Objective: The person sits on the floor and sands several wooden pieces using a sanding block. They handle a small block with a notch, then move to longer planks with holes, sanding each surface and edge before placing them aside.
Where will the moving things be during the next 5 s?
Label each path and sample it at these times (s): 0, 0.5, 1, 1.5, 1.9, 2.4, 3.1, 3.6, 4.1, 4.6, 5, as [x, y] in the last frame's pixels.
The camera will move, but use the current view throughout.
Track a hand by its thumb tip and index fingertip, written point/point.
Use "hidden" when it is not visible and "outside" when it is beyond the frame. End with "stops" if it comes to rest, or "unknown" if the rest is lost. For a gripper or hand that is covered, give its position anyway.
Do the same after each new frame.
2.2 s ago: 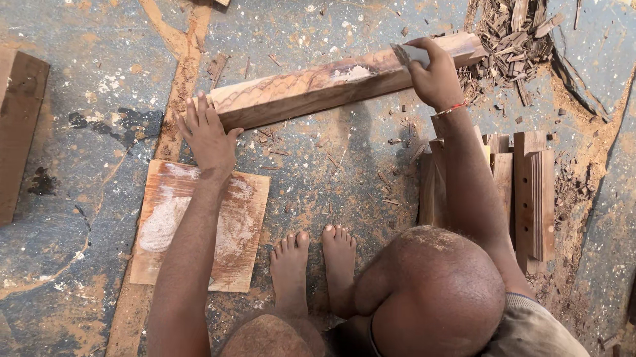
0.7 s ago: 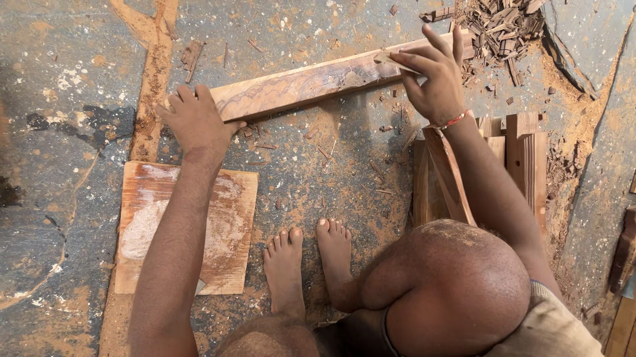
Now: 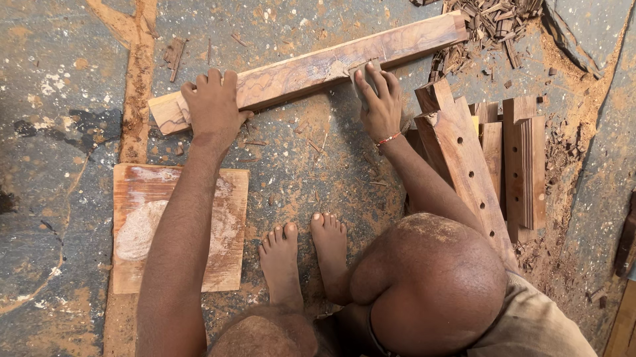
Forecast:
long wooden beam with tenon ends and putty patches: [310, 72] [311, 72] [321, 69] [313, 68] [317, 68] [317, 75] [318, 71] [326, 69] [314, 67] [319, 61] [326, 58]
flat metal putty scraper: [362, 69] [382, 53] [343, 65] [302, 79] [267, 90] [359, 82] [317, 96] [396, 80] [316, 79] [342, 72] [291, 113]
left hand: [250, 118]/[228, 80] [252, 116]/[228, 78] [249, 114]/[228, 75] [247, 112]/[224, 73] [248, 111]/[227, 70] [249, 116]/[221, 70] [250, 116]/[221, 66] [255, 110]/[235, 64] [248, 108]/[217, 60] [248, 106]/[221, 56] [252, 102]/[223, 51]
right hand: [367, 97]/[356, 74] [382, 55]/[390, 54] [281, 87]/[288, 83] [357, 49]/[353, 53] [273, 91]/[271, 82] [350, 77]/[355, 59] [315, 95]/[319, 73] [396, 79]/[393, 66] [324, 92]/[314, 74] [344, 85]/[345, 61] [298, 123]/[289, 100]

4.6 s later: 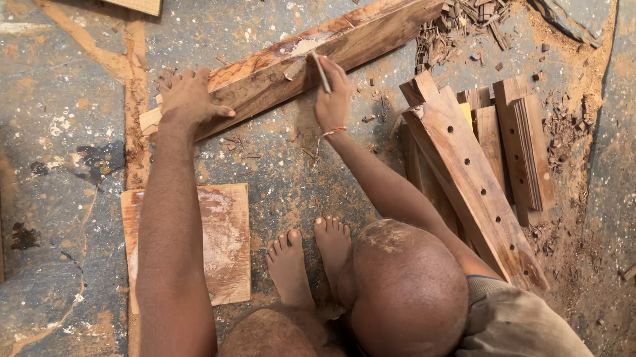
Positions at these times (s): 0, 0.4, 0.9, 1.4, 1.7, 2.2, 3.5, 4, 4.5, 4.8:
long wooden beam with tenon ends and putty patches: [298, 65] [305, 62] [305, 69] [292, 59] [294, 68] [281, 65] [297, 48] [304, 48] stops
flat metal putty scraper: [321, 72] [278, 118] [330, 117] [332, 118] [336, 113] [336, 110] [389, 13] [398, 8] [425, 2] outside
left hand: [237, 118]/[207, 76] [241, 114]/[208, 71] [214, 128]/[201, 67] [220, 128]/[169, 75] [215, 148]/[178, 102] [209, 112]/[179, 88] [216, 104]/[184, 80] [220, 109]/[188, 74] [224, 114]/[187, 79] [225, 117]/[189, 78]
right hand: [326, 84]/[322, 62] [286, 127]/[274, 106] [330, 121]/[324, 105] [329, 121]/[324, 107] [334, 118]/[330, 104] [335, 114]/[333, 99] [377, 36]/[392, 9] outside outside outside

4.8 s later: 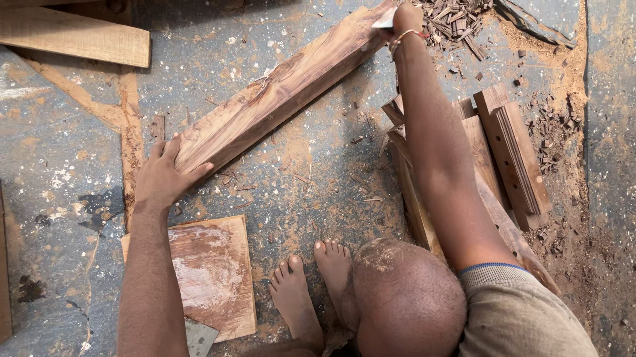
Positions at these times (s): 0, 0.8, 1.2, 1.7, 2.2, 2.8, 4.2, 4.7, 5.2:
long wooden beam with tenon ends and putty patches: [280, 91] [283, 93] [282, 91] [283, 89] [283, 88] [265, 97] [266, 106] stops
flat metal putty scraper: [386, 20] [404, 38] [392, 31] [359, 46] [390, 20] [293, 113] [288, 103] [226, 152] [234, 150]
left hand: [213, 169]/[176, 138] [210, 166]/[176, 140] [209, 163]/[175, 137] [209, 158]/[178, 137] [211, 162]/[176, 139] [199, 159]/[169, 142] [202, 159]/[172, 149] [198, 157]/[169, 148] [196, 158]/[171, 150]
right hand: [403, 1]/[395, 5] [408, 37]/[410, 30] [390, 39]/[395, 22] [360, 51]/[356, 37] [389, 24]/[394, 12] [290, 115]/[283, 98] [292, 108]/[289, 87] [235, 162]/[223, 141] [244, 155]/[230, 139]

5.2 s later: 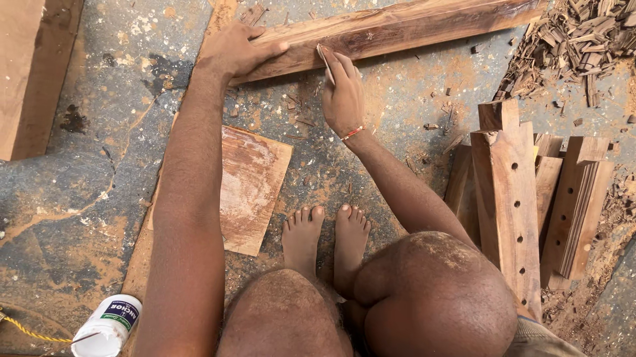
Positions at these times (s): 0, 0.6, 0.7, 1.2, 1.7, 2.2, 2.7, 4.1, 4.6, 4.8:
long wooden beam with tenon ends and putty patches: [383, 32] [384, 29] [383, 30] [376, 29] [374, 35] [411, 60] [413, 57] [433, 55] [435, 52] [402, 73]
flat metal putty scraper: [326, 64] [410, 93] [411, 94] [410, 101] [422, 104] [509, 61] hidden outside [427, 113] [497, 101]
left hand: [287, 52]/[262, 30] [281, 35]/[253, 52] [277, 36]/[255, 45] [280, 74]/[248, 32] [287, 81]/[255, 61] [315, 144]/[288, 122] [330, 141]/[300, 123] [360, 155]/[333, 139] [351, 159]/[322, 148] [324, 140]/[308, 152]
right hand: [333, 74]/[329, 51] [408, 94]/[411, 75] [408, 95]/[410, 77] [408, 100]/[411, 82] [419, 106]/[423, 87] [504, 66]/[513, 45] unknown

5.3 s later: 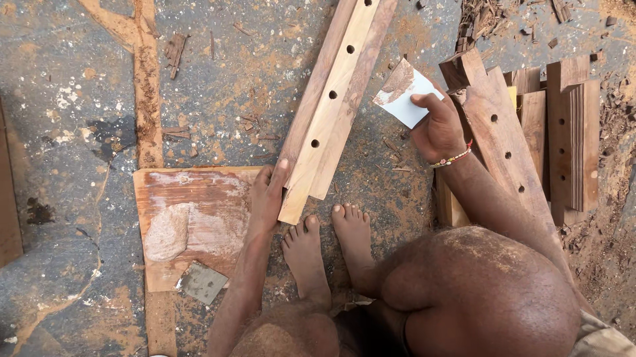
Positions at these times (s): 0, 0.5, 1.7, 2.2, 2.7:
long wooden beam with tenon ends and putty patches: [335, 89] [354, 76] [346, 90] [338, 87] [335, 89]
flat metal putty scraper: [406, 93] [408, 103] [415, 79] [406, 72] [399, 55]
left hand: [283, 163]/[286, 179] [314, 198]/[268, 160] [284, 207]/[311, 194] [282, 205]/[295, 197] [286, 204]/[298, 199]
right hand: [416, 99]/[408, 74] [415, 108]/[411, 88] [422, 85]/[418, 64] [411, 78]/[411, 56] [404, 61]/[403, 42]

